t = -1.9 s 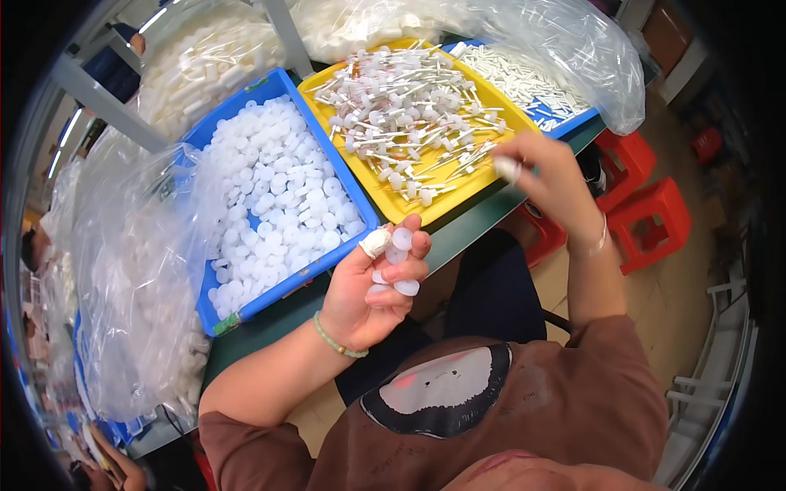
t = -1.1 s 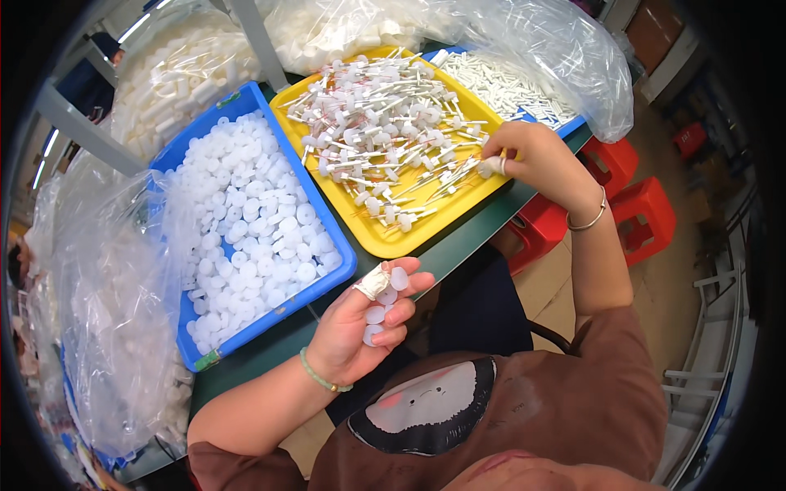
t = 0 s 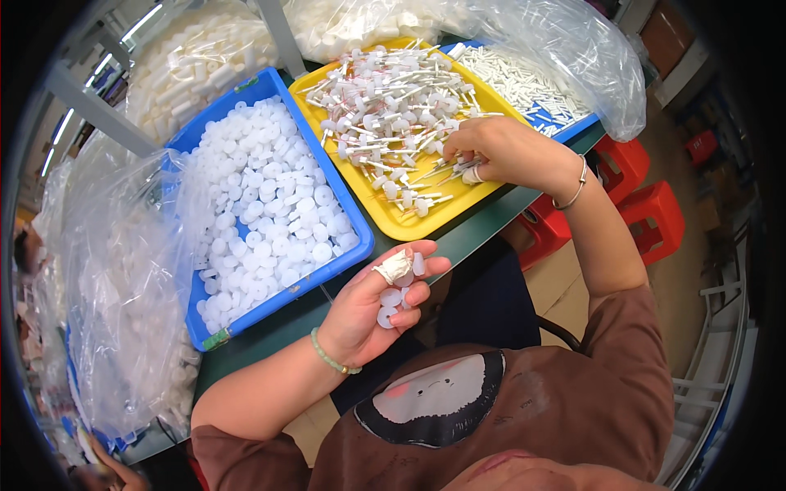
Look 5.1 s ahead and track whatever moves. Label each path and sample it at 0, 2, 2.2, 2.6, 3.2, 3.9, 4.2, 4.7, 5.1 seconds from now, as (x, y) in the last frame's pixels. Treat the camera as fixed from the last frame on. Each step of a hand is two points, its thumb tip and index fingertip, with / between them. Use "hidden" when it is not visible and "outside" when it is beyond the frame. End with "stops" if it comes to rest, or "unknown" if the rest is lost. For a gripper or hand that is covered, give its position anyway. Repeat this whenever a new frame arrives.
handful of translucent white discs: (395, 295) (397, 293) (390, 308) stops
translucent white disc: (418, 264) (420, 250) (425, 254) (420, 250) (427, 263) (412, 255) (416, 255) (410, 251) (408, 250)
left hand: (401, 258)/(430, 244) (403, 255)/(417, 228) (411, 260)/(420, 238) (405, 254)/(413, 237) (419, 270)/(426, 254) (404, 254)/(409, 246) (409, 254)/(415, 245) (398, 248)/(410, 237) (394, 249)/(404, 238)
right hand: (477, 171)/(457, 159) (447, 264)/(453, 252) (437, 269)/(446, 249) (437, 271)/(444, 250) (452, 280)/(444, 272) (519, 170)/(514, 152) (532, 119)/(526, 112) (539, 105)/(533, 97) (474, 260)/(466, 244)

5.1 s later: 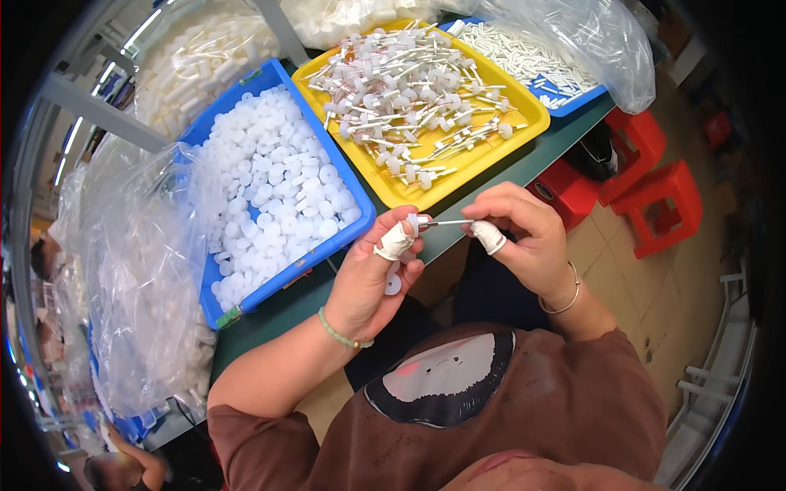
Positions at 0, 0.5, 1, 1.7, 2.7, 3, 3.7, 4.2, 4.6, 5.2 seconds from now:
translucent white disc: (413, 223) (421, 227) (428, 229) (422, 222) hidden hidden hidden hidden hidden hidden
left hand: (397, 222)/(409, 212) (414, 233)/(418, 217) (422, 240)/(426, 214) (418, 234)/(425, 207) (419, 231)/(425, 200) (420, 234)/(432, 207) (419, 236)/(433, 211) stops
right hand: (479, 232)/(470, 216) (474, 233)/(463, 216) (465, 222)/(459, 204) (464, 244)/(460, 235) (445, 162)/(441, 148) (474, 140)/(457, 124) (479, 139)/(473, 133) (498, 86)/(492, 74) (459, 63)/(448, 61) (506, 104)/(493, 101)

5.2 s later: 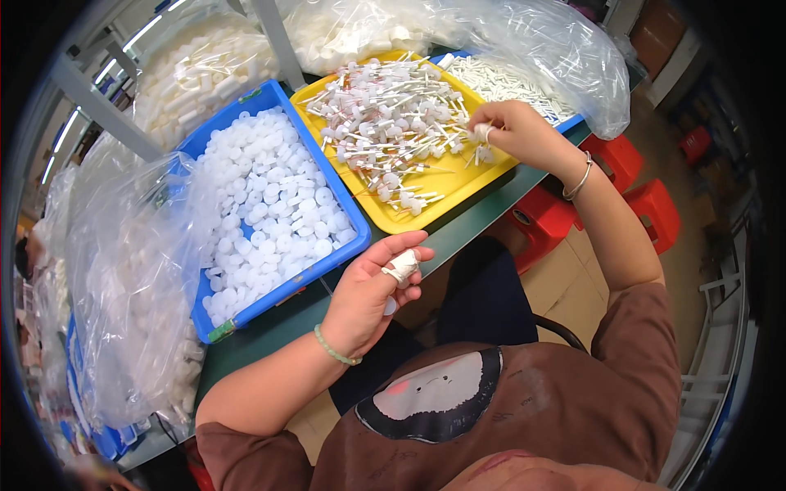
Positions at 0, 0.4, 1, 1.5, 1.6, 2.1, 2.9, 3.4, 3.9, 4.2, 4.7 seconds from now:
handful of translucent white discs: (389, 306) (389, 298) (393, 291) (393, 293) (395, 290) (394, 285) (390, 292) (389, 296) (389, 307) stops
thin pin with white collar: hidden hidden hidden hidden (479, 145) (481, 177) (455, 268) (462, 263) (449, 247) (431, 252) (429, 250)
translucent white disc: hidden (413, 271) (409, 266) (410, 269) (410, 266) (411, 259) (412, 249) (415, 242) (417, 246) stops
left hand: (410, 262)/(420, 236) (403, 266)/(425, 251) (404, 255)/(428, 245) (403, 258)/(430, 249) (402, 257)/(426, 244) (398, 252)/(422, 232) (392, 238)/(416, 230) (402, 248)/(416, 226) (408, 253)/(419, 233) stops
right hand: (490, 134)/(477, 132) (480, 157)/(477, 154) (491, 116)/(482, 111) (481, 157)/(477, 153) (477, 149)/(477, 144) (489, 178)/(484, 158) (449, 280)/(474, 269) (454, 276)/(478, 264) (449, 266)/(459, 244) (440, 263)/(432, 243) (433, 263)/(439, 249)

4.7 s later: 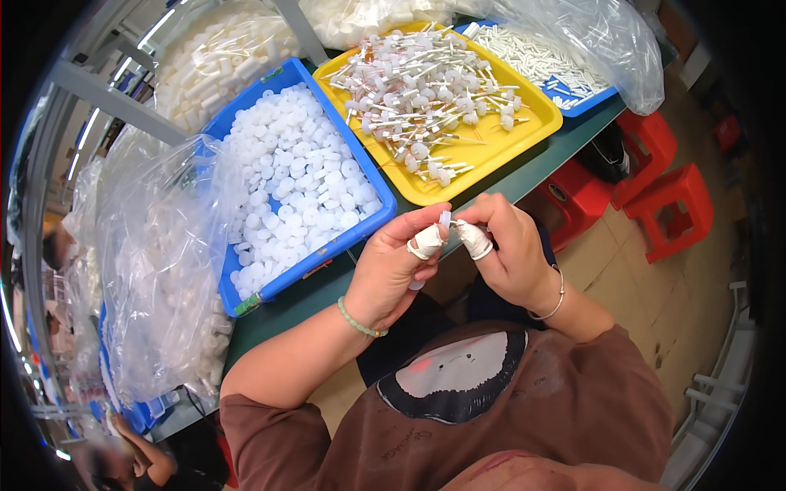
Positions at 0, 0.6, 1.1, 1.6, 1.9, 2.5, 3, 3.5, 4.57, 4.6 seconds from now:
handful of translucent white discs: (416, 284) (414, 283) (415, 283) (418, 283) (418, 284) (425, 267) (424, 261) (419, 259) (419, 274) (420, 275)
thin pin with white collar: hidden hidden hidden hidden hidden hidden hidden (450, 100) (463, 224) (463, 225)
translucent white disc: hidden hidden hidden hidden hidden (449, 249) (451, 225) (441, 212) (448, 221) (451, 221)
left hand: (438, 229)/(445, 209) (436, 222)/(443, 212) (431, 221)/(435, 211) (437, 230)/(440, 218) (438, 230)/(440, 218) (437, 235)/(463, 210) (435, 224)/(458, 208) (425, 215)/(443, 194) (436, 227)/(446, 203) (438, 228)/(447, 203)
right hand: (461, 236)/(467, 221) (480, 234)/(474, 217) (500, 224)/(486, 204) (488, 231)/(477, 208) (479, 240)/(474, 218) (504, 99)/(489, 80) (457, 126)/(444, 116) (460, 109)/(452, 93) (476, 228)/(471, 209) (476, 228)/(471, 208)

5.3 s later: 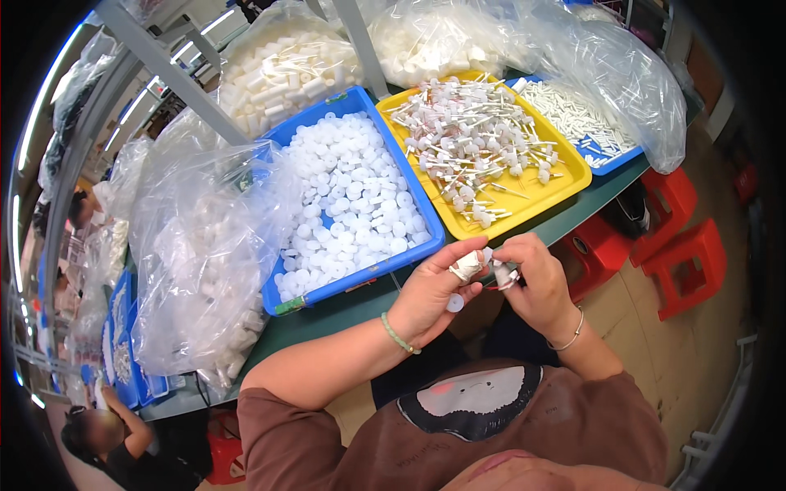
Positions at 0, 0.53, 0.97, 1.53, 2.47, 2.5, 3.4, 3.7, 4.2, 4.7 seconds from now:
thin pin with white collar: (511, 277) (514, 261) (499, 278) hidden hidden hidden (560, 292) (561, 290) (524, 310) (574, 175)
translucent white disc: (486, 255) (480, 253) (479, 258) (472, 247) (472, 249) (471, 249) (473, 253) (472, 254) (479, 256) hidden
left hand: (475, 255)/(481, 240) (472, 259)/(480, 246) (475, 261)/(480, 247) (462, 242)/(477, 241) (461, 244)/(476, 236) (460, 244)/(475, 236) (466, 251)/(475, 247) (466, 253)/(473, 246) (476, 264)/(481, 248) (470, 282)/(491, 249)
right hand: (504, 269)/(502, 250) (499, 267)/(499, 261) (491, 272)/(497, 261) (591, 132)/(585, 119) (607, 157)/(599, 147) (611, 171)/(602, 159) (526, 279)/(524, 263) (528, 277)/(526, 261) (513, 275)/(500, 262) (549, 162)/(544, 148)

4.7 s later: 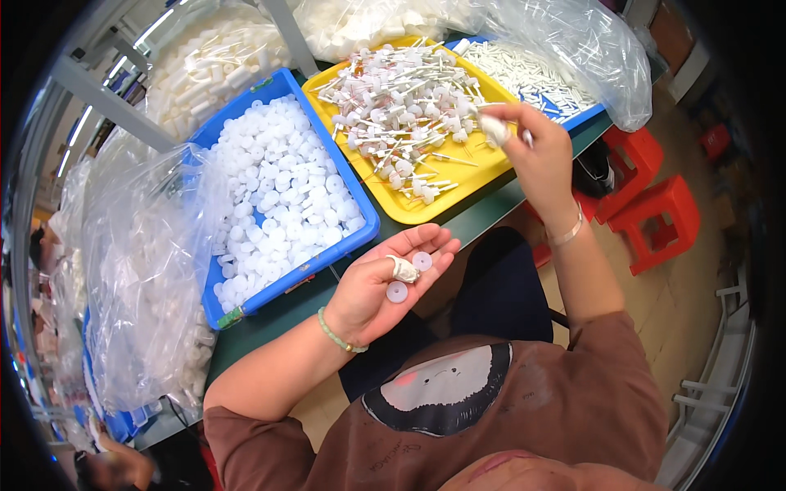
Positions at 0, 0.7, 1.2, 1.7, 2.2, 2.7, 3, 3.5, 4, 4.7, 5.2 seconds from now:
thin pin with white collar: (528, 137) (453, 230) (462, 236) (471, 242) (480, 248) (471, 250) (459, 240) (460, 240) (441, 245) (438, 245) (448, 245)
translucent white disc: (421, 260) (422, 236) (429, 234) (432, 237) (438, 246) (431, 239) stops
left hand: (417, 268)/(438, 229) (405, 238)/(421, 212) (410, 238)/(426, 217) (420, 245)/(428, 221) (432, 255)/(438, 228) (422, 249)/(431, 227) (421, 248)/(431, 224) (423, 246)/(434, 232) (421, 247)/(431, 226) (421, 245)/(431, 225) (424, 250)/(430, 226)
right hand: (497, 125)/(490, 111) (462, 240)/(455, 226) (443, 247)/(444, 230) (452, 256)/(455, 242) (461, 257)/(462, 246) (456, 259)/(457, 241) (448, 251)/(449, 234) (449, 249)/(451, 236) (445, 250)/(453, 247) (448, 252)/(448, 233) (450, 257)/(445, 242)

